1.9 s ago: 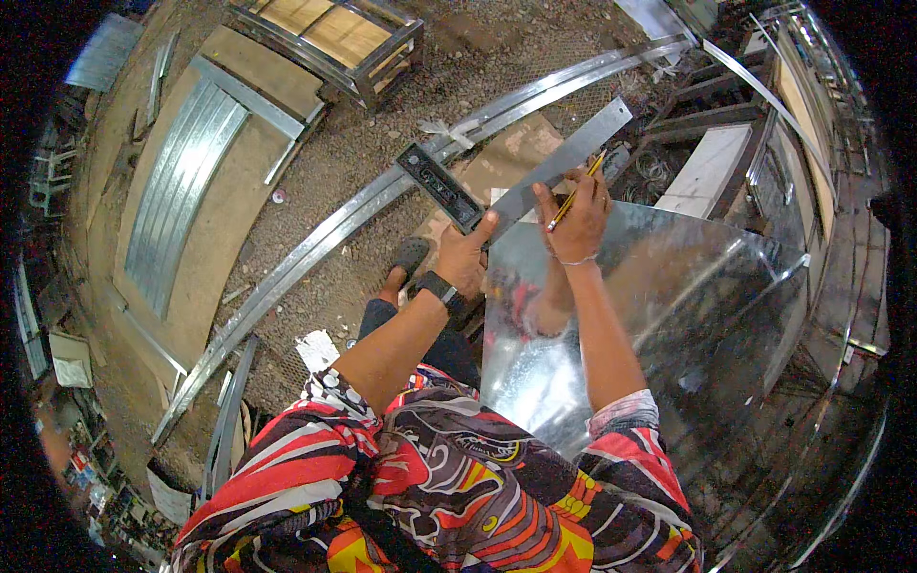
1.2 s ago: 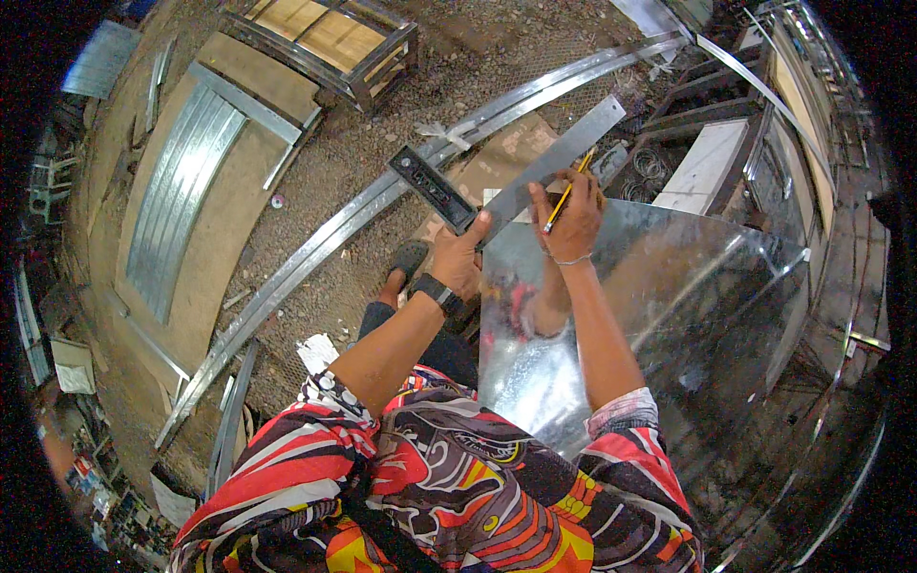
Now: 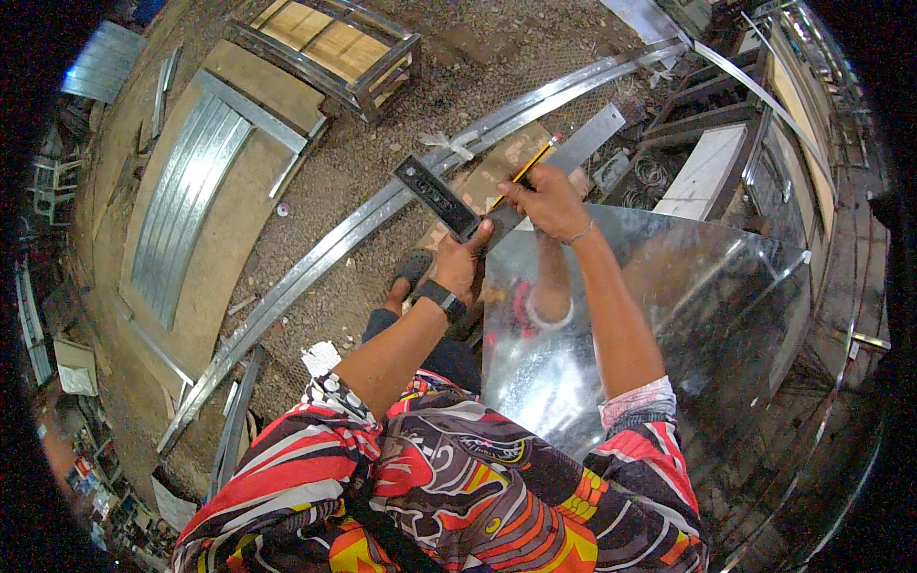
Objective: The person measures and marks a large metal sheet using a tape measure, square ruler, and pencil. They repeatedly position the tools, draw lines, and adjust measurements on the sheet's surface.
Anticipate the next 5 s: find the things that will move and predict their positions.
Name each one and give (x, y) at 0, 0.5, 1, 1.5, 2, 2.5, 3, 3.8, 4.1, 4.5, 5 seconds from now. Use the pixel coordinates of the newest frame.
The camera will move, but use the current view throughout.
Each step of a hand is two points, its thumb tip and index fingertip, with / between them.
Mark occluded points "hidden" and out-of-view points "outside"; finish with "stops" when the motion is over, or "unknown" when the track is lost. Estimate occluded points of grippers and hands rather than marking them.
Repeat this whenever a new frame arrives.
steel try square with black handle: (506, 215) (520, 202) (522, 248) (553, 482) (463, 503) (487, 461) (485, 427) (496, 444) stops
yellow pencil: (523, 173) (598, 186) (596, 474) (441, 510) (385, 524) (412, 501) (413, 464) (417, 441) (426, 432) stops
left hand: (491, 218)/(489, 226) (485, 225)/(482, 233) (523, 270)/(552, 234) (499, 467)/(506, 477) (485, 376)/(462, 365) (500, 372)/(486, 366) (434, 407)/(467, 402) (451, 413)/(488, 438) stops
right hand: (500, 187)/(508, 191) (577, 179)/(572, 171) (614, 459)/(606, 435) (450, 500)/(458, 496) (394, 514)/(396, 516) (418, 484)/(421, 492) (420, 448)/(424, 452) (446, 444)/(447, 437) (456, 429)/(455, 424) (458, 434)/(455, 431) (457, 435)/(455, 433)

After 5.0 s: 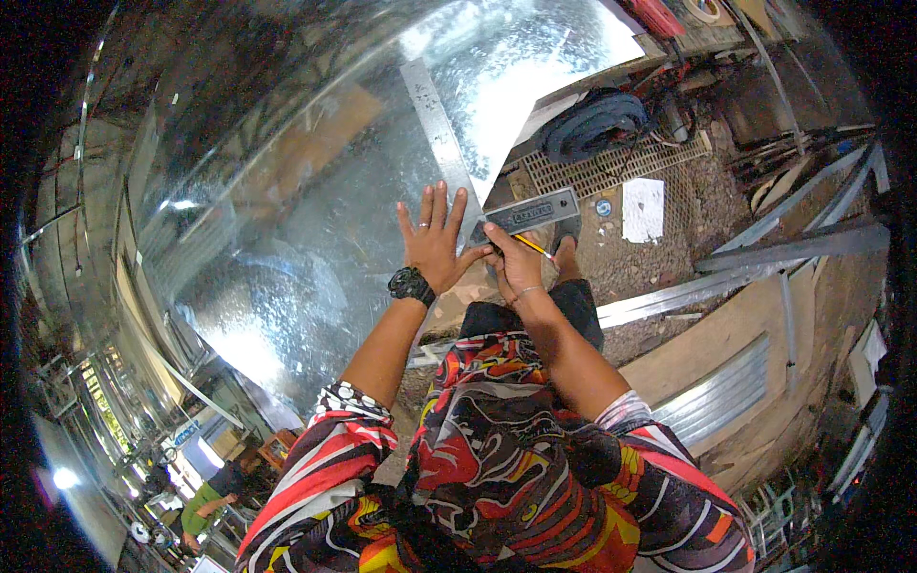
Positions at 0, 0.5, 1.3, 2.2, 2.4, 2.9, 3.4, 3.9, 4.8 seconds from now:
steel try square with black handle: (453, 169) (451, 169) hidden hidden hidden hidden (457, 189) outside outside
yellow pencil: (529, 244) (527, 245) (547, 262) (507, 217) (506, 217) (511, 232) (512, 215) (705, 44) (695, 60)
right hand: (491, 227)/(496, 222) (488, 228)/(491, 223) (558, 247)/(534, 248) (498, 219)/(493, 206) (498, 217)/(492, 204) (497, 234)/(493, 216) (525, 233)/(511, 218) (702, 64)/(704, 40) outside

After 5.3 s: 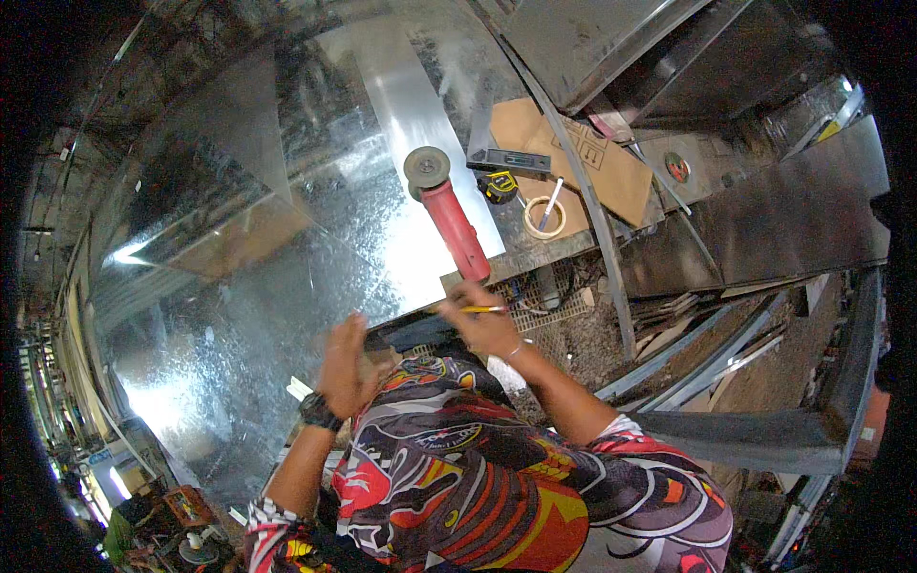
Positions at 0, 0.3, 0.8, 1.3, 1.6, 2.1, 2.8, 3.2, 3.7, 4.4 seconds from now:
yellow pencil: (480, 308) (413, 331) (377, 362) (355, 380) (325, 430) (263, 486) (261, 454) (245, 434) stops
white marker pen: (550, 205) (550, 205) (572, 181) (365, 346) (305, 433) (240, 509) (300, 384) (305, 378) (307, 370) (306, 370)
left hand: (378, 361)/(360, 318) (398, 358)/(398, 339) (378, 383)/(374, 378) (352, 395)/(351, 374) (320, 443)/(321, 428) (270, 509)/(276, 488) (263, 468)/(264, 469) (253, 445)/(257, 448) (253, 445)/(258, 445) (253, 443)/(262, 443)
right hand: (443, 307)/(450, 301) (488, 281)/(489, 275) (571, 179)/(583, 184) (377, 338)/(382, 333) (330, 421)/(335, 414) (270, 487)/(275, 482) (316, 372)/(319, 362) (312, 367)/(322, 367) stops

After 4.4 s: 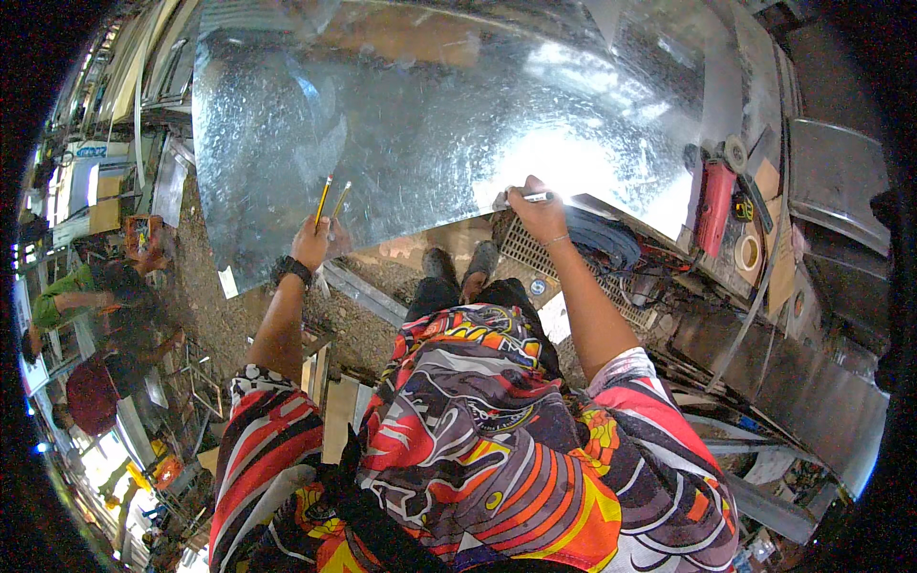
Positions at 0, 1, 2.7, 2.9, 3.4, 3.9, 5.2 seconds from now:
yellow pencil: (321, 203) (323, 201) (328, 206) (328, 200) (331, 198) (390, 315) (333, 365)
white marker pen: (532, 196) (535, 195) (527, 207) (527, 205) (534, 197) (402, 182) (252, 249)
left hand: (321, 219)/(326, 224) (325, 219)/(326, 223) (327, 223)/(326, 228) (330, 215)/(327, 221) (327, 216)/(331, 219) (390, 331)/(389, 331) (340, 374)/(347, 378)
right hand: (508, 192)/(518, 201) (512, 190)/(523, 199) (503, 199)/(518, 214) (503, 196)/(519, 211) (512, 188)/(521, 202) (383, 199)/(390, 190) (240, 261)/(252, 260)

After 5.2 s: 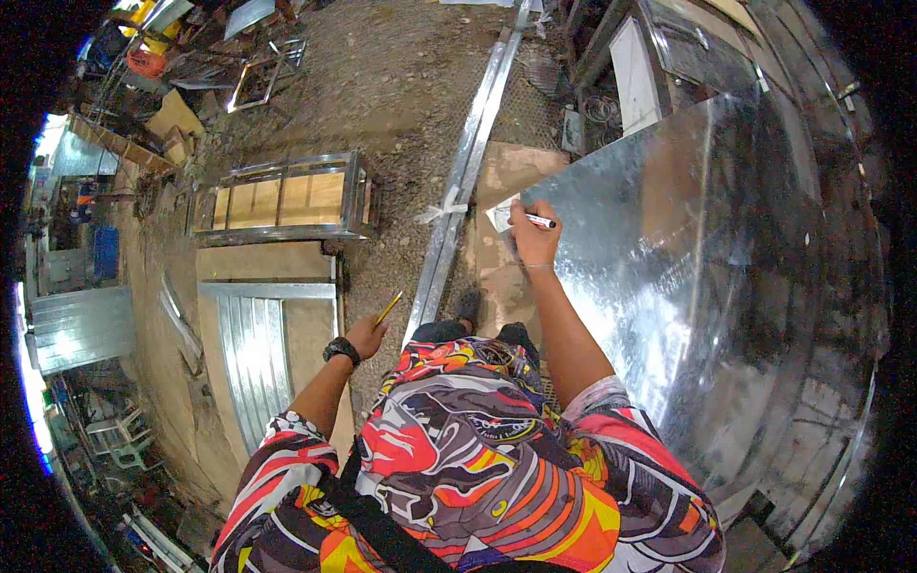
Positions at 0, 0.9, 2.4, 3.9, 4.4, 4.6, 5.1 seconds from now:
yellow pencil: (387, 308) (383, 310) (619, 480) (612, 507) (621, 508) (626, 520) (616, 482)
white marker pen: (537, 219) (534, 220) (592, 482) hidden (631, 565) (627, 545) (605, 490)
yellow and black tape measure: (640, 536) (640, 536) (640, 536) (624, 532) (627, 548) (615, 522) (590, 470)
left hand: (385, 324)/(378, 327) (383, 326)/(374, 330) (609, 493)/(605, 481) (607, 514)/(606, 504) (612, 522)/(611, 511) (615, 535)/(626, 516) (590, 508)/(595, 481)
right hand: (514, 200)/(520, 218) (511, 206)/(522, 224) (612, 479)/(610, 453) (610, 541)/(632, 540) (624, 552)/(633, 558) (612, 539)/(623, 534) (590, 495)/(600, 480)

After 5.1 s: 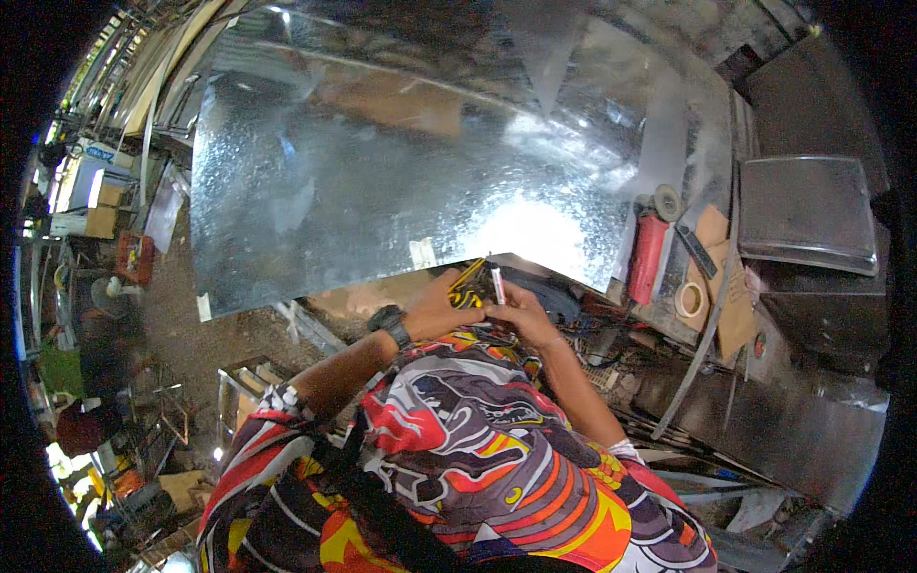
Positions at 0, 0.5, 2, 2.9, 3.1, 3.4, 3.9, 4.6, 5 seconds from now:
yellow pencil: (468, 272) (462, 266) (459, 261) (388, 252) (373, 247) (378, 252) (387, 246) stops
white marker pen: (499, 285) (499, 266) (477, 256) (559, 220) (580, 211) (575, 218) (575, 215) (575, 213) (493, 279)
yellow and black tape measure: (464, 295) (468, 288) (477, 272) (411, 262) (393, 260) (390, 268) (391, 266) stops
left hand: (481, 319)/(462, 297) (472, 312)/(452, 287) (469, 287)/(452, 269) (403, 278)/(384, 263) (382, 276)/(360, 263) (387, 277)/(367, 262) (395, 266)/(375, 258) stops
right hand: (483, 308)/(486, 286) (490, 280)/(492, 267) (471, 276)/(471, 270) (549, 235)/(550, 232) (576, 222)/(580, 221) (572, 223)/(576, 222) (574, 223)/(579, 221) (576, 223)/(578, 216) (502, 278)/(503, 240)

